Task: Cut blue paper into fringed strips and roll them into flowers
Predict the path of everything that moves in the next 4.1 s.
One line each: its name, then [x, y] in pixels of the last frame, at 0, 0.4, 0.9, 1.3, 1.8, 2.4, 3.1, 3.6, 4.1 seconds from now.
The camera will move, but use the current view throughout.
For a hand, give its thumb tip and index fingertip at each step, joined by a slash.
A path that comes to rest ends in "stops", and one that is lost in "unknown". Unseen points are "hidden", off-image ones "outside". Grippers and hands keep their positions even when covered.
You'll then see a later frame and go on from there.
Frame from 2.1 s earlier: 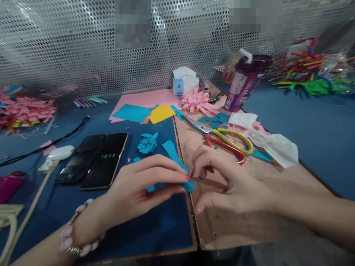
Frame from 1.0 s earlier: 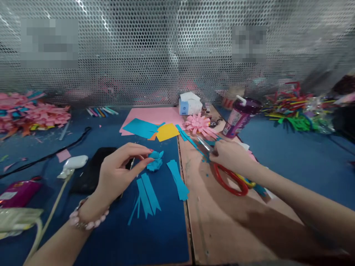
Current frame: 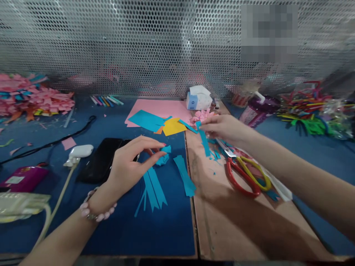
small folded blue paper piece: [166, 149] [168, 151] [171, 155] [172, 155] [172, 156] [169, 153] stops
long blue paper strip: [204, 140] [173, 183] [173, 183] [173, 188] [172, 191] stops
short blue paper strip: [188, 126] [188, 126] [188, 126] [188, 126] [188, 126] [190, 127] [188, 130] [190, 135] [191, 137]
left hand: [162, 154]/[164, 147] [164, 155]/[166, 149] [168, 158]/[170, 153] [168, 159]/[172, 154] [168, 160]/[172, 154] [165, 155]/[168, 150] [165, 154]/[167, 150] [166, 156]/[168, 152] [166, 157]/[168, 153]
right hand: [199, 128]/[200, 129] [187, 168]/[179, 162] [189, 201]/[176, 183] [190, 201]/[176, 183] [188, 190]/[179, 172] [182, 121]/[183, 116] [186, 121]/[187, 118] [185, 126]/[185, 125] [188, 134]/[187, 127]

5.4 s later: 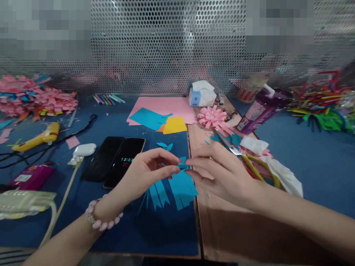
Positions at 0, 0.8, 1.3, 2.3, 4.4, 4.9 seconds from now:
small folded blue paper piece: [181, 167] [181, 169] [183, 174] hidden [180, 142] [180, 142]
short blue paper strip: [185, 166] [184, 171] [184, 177] [176, 163] hidden hidden
left hand: [177, 168]/[178, 162] [179, 170]/[179, 166] [182, 174]/[182, 169] [173, 160]/[175, 155] unknown
right hand: [192, 169]/[185, 167] [190, 174]/[188, 173] [192, 178]/[189, 182] [185, 160]/[180, 163] [184, 149]/[182, 148] [168, 117]/[169, 117]

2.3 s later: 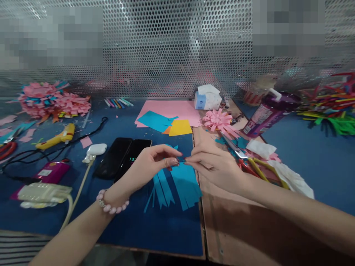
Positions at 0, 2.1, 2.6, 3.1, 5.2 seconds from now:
right hand: [190, 161]/[186, 163] [189, 152]/[187, 150] [174, 120]/[175, 120] [172, 117]/[169, 118] [164, 147]/[158, 151]

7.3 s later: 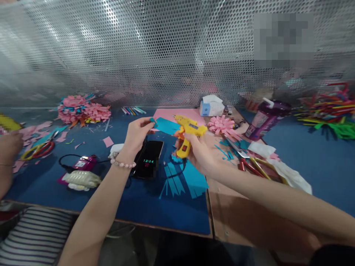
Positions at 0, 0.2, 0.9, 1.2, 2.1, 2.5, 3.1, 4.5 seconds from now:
short blue paper strip: [153, 121] [157, 124] [161, 133] [163, 134] [163, 135] [163, 135] [163, 136] [147, 116]
yellow hot glue gun: [190, 129] [189, 137] [186, 140] [185, 141] [185, 143] [185, 143] [186, 143] hidden
left hand: [156, 123]/[156, 118] [160, 126]/[159, 121] [162, 130]/[162, 123] [164, 132]/[164, 124] [164, 132]/[164, 125] [165, 132]/[164, 126] [165, 133]/[164, 126] [146, 115]/[143, 112]
right hand: [183, 133]/[179, 134] [181, 145]/[177, 147] [181, 154]/[183, 161] [181, 154]/[183, 161] stops

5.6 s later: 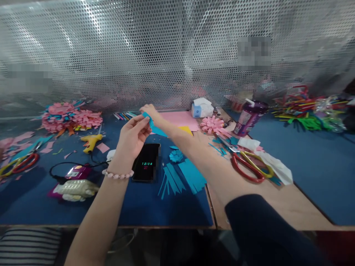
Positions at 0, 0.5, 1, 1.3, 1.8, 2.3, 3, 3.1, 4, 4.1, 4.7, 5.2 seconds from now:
short blue paper strip: [148, 119] [187, 149] [209, 183] [212, 194] [210, 194] [213, 189] [213, 189] [213, 190] [215, 189] [216, 190] [217, 179] [217, 179]
left hand: [149, 120]/[146, 119] [188, 147]/[184, 143] [211, 182]/[207, 175] [216, 190]/[212, 186] [210, 190]/[210, 188] [211, 189]/[210, 187] [213, 186]/[210, 186] [213, 186]/[210, 187] [216, 188]/[213, 191] [216, 188]/[214, 191] [215, 183]/[214, 178] [214, 181]/[214, 180]

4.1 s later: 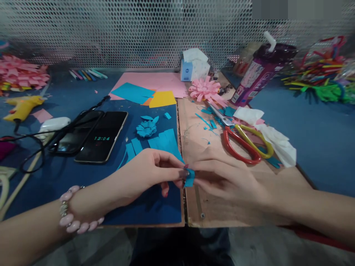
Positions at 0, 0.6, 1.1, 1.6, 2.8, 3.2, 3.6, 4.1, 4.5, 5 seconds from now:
short blue paper strip: [190, 177] [194, 162] [194, 162] [195, 162] [198, 172] [198, 172] [198, 174] [200, 177] [200, 172] [200, 170]
left hand: [190, 175]/[189, 176] [189, 168]/[191, 159] [189, 164]/[190, 163] [187, 163]/[190, 164] [188, 171]/[195, 174] [188, 172]/[196, 174] [189, 173]/[197, 175] [189, 173]/[198, 177] [189, 174]/[193, 175] [194, 171]/[197, 166]
right hand: [195, 178]/[187, 173] [197, 165]/[194, 166] [197, 166]/[192, 164] [196, 166]/[192, 165] [203, 178]/[204, 173] [203, 178]/[204, 175] [203, 179]/[204, 176] [203, 181]/[204, 178] [205, 176]/[207, 174] [205, 174]/[208, 172]

